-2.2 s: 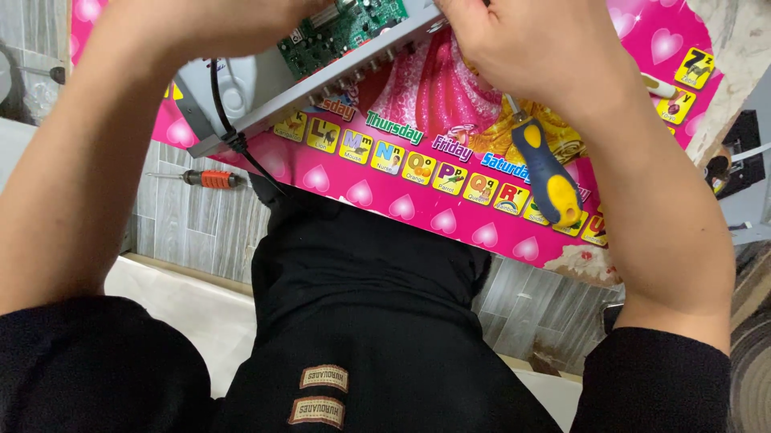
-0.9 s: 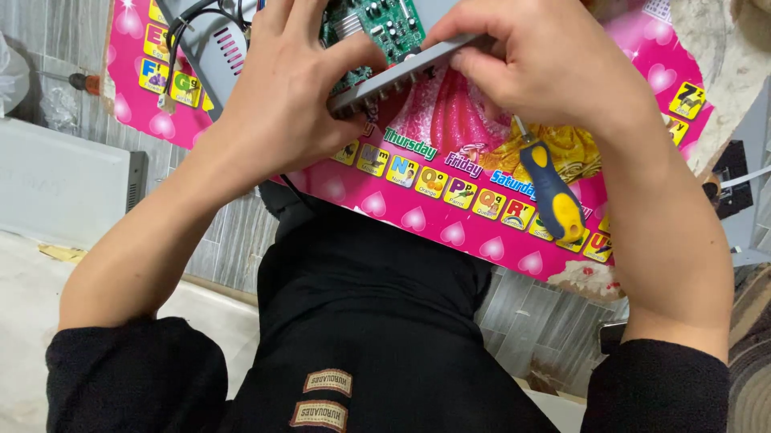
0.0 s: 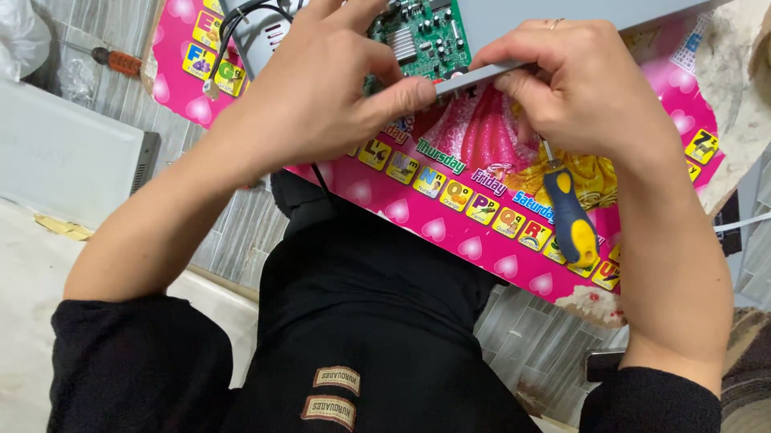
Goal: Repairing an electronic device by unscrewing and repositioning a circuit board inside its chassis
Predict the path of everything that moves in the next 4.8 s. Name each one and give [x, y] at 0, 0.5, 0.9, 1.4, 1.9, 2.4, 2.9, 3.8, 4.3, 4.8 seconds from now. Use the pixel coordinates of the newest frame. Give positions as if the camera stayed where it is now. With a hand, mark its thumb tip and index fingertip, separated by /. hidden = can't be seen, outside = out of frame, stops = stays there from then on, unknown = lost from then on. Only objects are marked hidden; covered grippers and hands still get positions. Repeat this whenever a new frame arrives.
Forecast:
green circuit board: [416, 42] [410, 45] [410, 49] [420, 35] [451, 51] [435, 85] [434, 74] [437, 80] [431, 87] [459, 63]
left hand: [426, 93]/[400, 90] [404, 104]/[401, 83] [404, 99]/[409, 86] [423, 99]/[429, 73] [426, 121]/[437, 100] [427, 139]/[442, 117] [435, 130]/[446, 105] [441, 125]/[444, 108] [439, 132]/[435, 115] [453, 122]/[472, 94]
right hand: [510, 80]/[481, 63] [505, 83]/[477, 63] [496, 82]/[472, 68] [507, 80]/[463, 62] [522, 119]/[485, 83] [707, 54]/[720, 26] outside outside outside outside

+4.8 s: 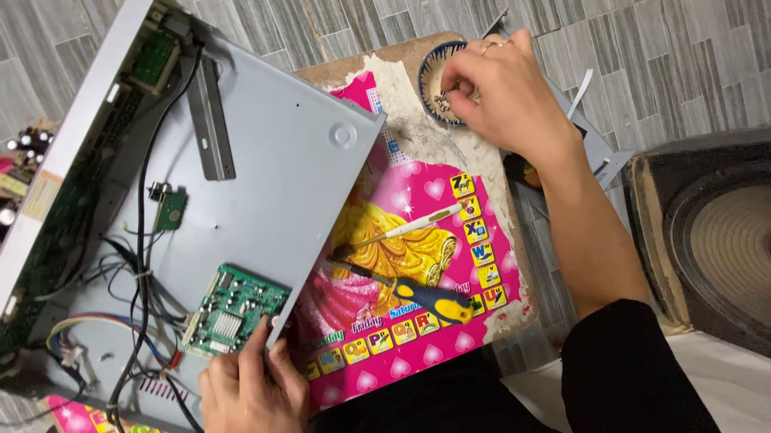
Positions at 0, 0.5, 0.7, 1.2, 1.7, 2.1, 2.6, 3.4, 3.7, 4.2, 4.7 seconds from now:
green circuit board: [236, 314] [219, 335] [221, 338] [203, 361] [210, 354] [201, 355] [204, 365] [200, 365] [197, 367] [205, 365] [218, 363]
blue and yellow screwdriver: [417, 292] [417, 292] [377, 282] [390, 285] [370, 265] [435, 319] [467, 275] [436, 321] [440, 306] [463, 276] [443, 260]
small metal screw: [443, 93] hidden hidden hidden hidden hidden hidden hidden hidden [539, 294] hidden
left hand: [273, 344]/[264, 323] [259, 358]/[250, 340] [261, 362]/[252, 346] [255, 369]/[244, 359] [250, 379]/[249, 353] [246, 379]/[239, 356] [251, 382]/[239, 364] [245, 381]/[238, 366] [244, 383]/[237, 366] [250, 385]/[245, 363] [245, 380]/[234, 358]
right hand: [455, 93]/[454, 91] [412, 262]/[412, 258] [398, 307]/[398, 301] [396, 305]/[404, 307] [352, 292]/[356, 298] [439, 350]/[463, 340] [530, 314]/[543, 299] [485, 418]/[493, 386] [506, 378]/[503, 351] [550, 307]/[523, 280] [435, 298]/[431, 276]

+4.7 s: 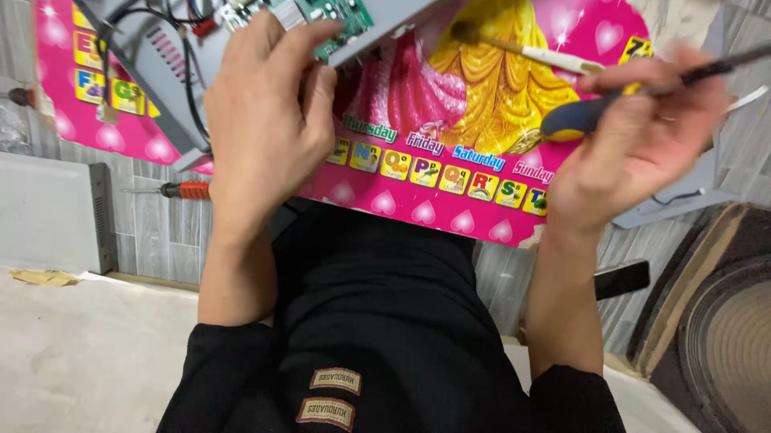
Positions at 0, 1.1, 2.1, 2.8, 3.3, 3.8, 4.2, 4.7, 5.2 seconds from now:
green circuit board: [316, 17] hidden [320, 3] outside [319, 3] stops
blue and yellow screwdriver: [602, 108] [452, 151] [451, 177] [473, 176] [467, 176] [466, 177] [466, 178] [461, 184] [457, 184]
small metal screw: hidden [376, 59] [395, 64] [396, 70] [389, 72] [387, 71] [388, 72] hidden hidden
left hand: [325, 71]/[335, 28] [347, 67]/[347, 35] [364, 71]/[371, 32] [371, 78]/[366, 45] [388, 94]/[360, 50] [388, 94]/[358, 51] [387, 93]/[358, 53] [382, 84]/[360, 51] [383, 90]/[359, 52]
right hand: [630, 98]/[649, 66] [454, 170]/[458, 128] [455, 209]/[485, 170] [507, 203]/[504, 191] [501, 205]/[498, 193] [501, 205]/[501, 194] [483, 207]/[498, 195] [476, 240]/[505, 206] [452, 226]/[486, 203]

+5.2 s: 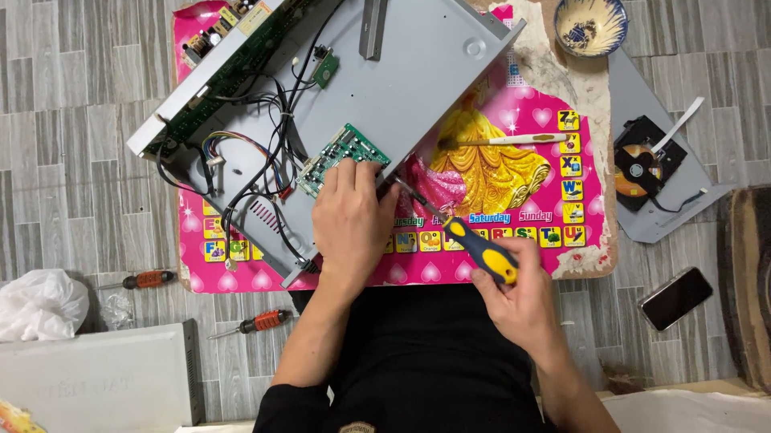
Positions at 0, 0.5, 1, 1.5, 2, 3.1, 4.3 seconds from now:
right hand: [476, 271]/[496, 247] [477, 256]/[483, 256] [487, 250]/[483, 242] [478, 250]/[472, 246] [473, 249]/[478, 236] [479, 262]/[496, 228] [489, 264]/[504, 232]

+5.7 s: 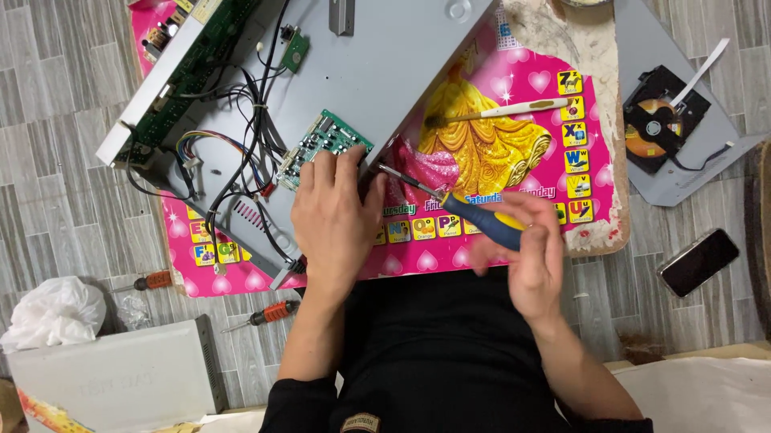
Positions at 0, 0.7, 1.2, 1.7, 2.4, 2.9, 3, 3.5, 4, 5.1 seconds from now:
green circuit board: [326, 146] [357, 157] [340, 169] stops
blue and yellow screwdriver: [467, 212] [472, 217] [474, 224] [472, 228] [476, 223] [475, 226] [476, 228] [478, 224] [476, 229] [483, 222]
left hand: [381, 180]/[361, 150] [351, 164]/[352, 134] [324, 130]/[336, 127] [321, 129]/[332, 127] [321, 129]/[333, 127] [328, 130]/[344, 130] [328, 130]/[344, 128] [328, 130]/[342, 129] [325, 129]/[341, 128] [318, 164]/[315, 146]
right hand: [524, 223]/[502, 204] [534, 228]/[516, 205] [497, 246]/[505, 214] [491, 255]/[506, 217] [520, 241]/[515, 208] [506, 251]/[514, 217] [489, 259]/[512, 224] [493, 261]/[515, 228] [492, 264]/[512, 224] [504, 252]/[515, 219]

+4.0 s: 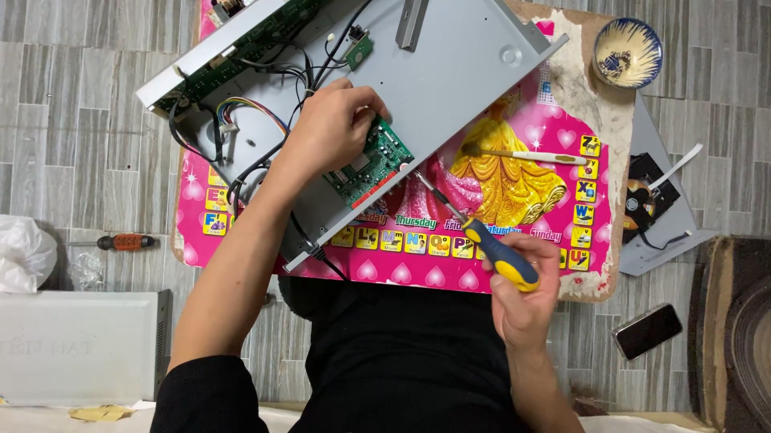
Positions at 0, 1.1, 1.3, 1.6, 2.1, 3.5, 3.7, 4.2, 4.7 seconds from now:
green circuit board: [371, 162] [368, 160] [370, 158] [372, 156] [370, 152] [366, 138] [372, 139] [358, 121] [358, 121]
blue and yellow screwdriver: [487, 242] [492, 237] [490, 237] [477, 244] [494, 233] [484, 240] [493, 241] [534, 247] [590, 230]
left hand: [366, 115]/[381, 117] [351, 145]/[351, 128] [347, 138]/[350, 127] [350, 140]/[350, 124] [351, 135]/[353, 121] [340, 114]/[348, 74] [353, 116]/[358, 85] [479, 170]/[490, 159] [599, 50]/[605, 50]
right hand: [496, 278]/[523, 242] [506, 270]/[523, 240] [504, 264]/[518, 233] [494, 264]/[521, 237] [546, 245]/[528, 224] [496, 267]/[508, 244] [505, 270]/[515, 247] [550, 271]/[558, 253] [593, 263]/[605, 246]

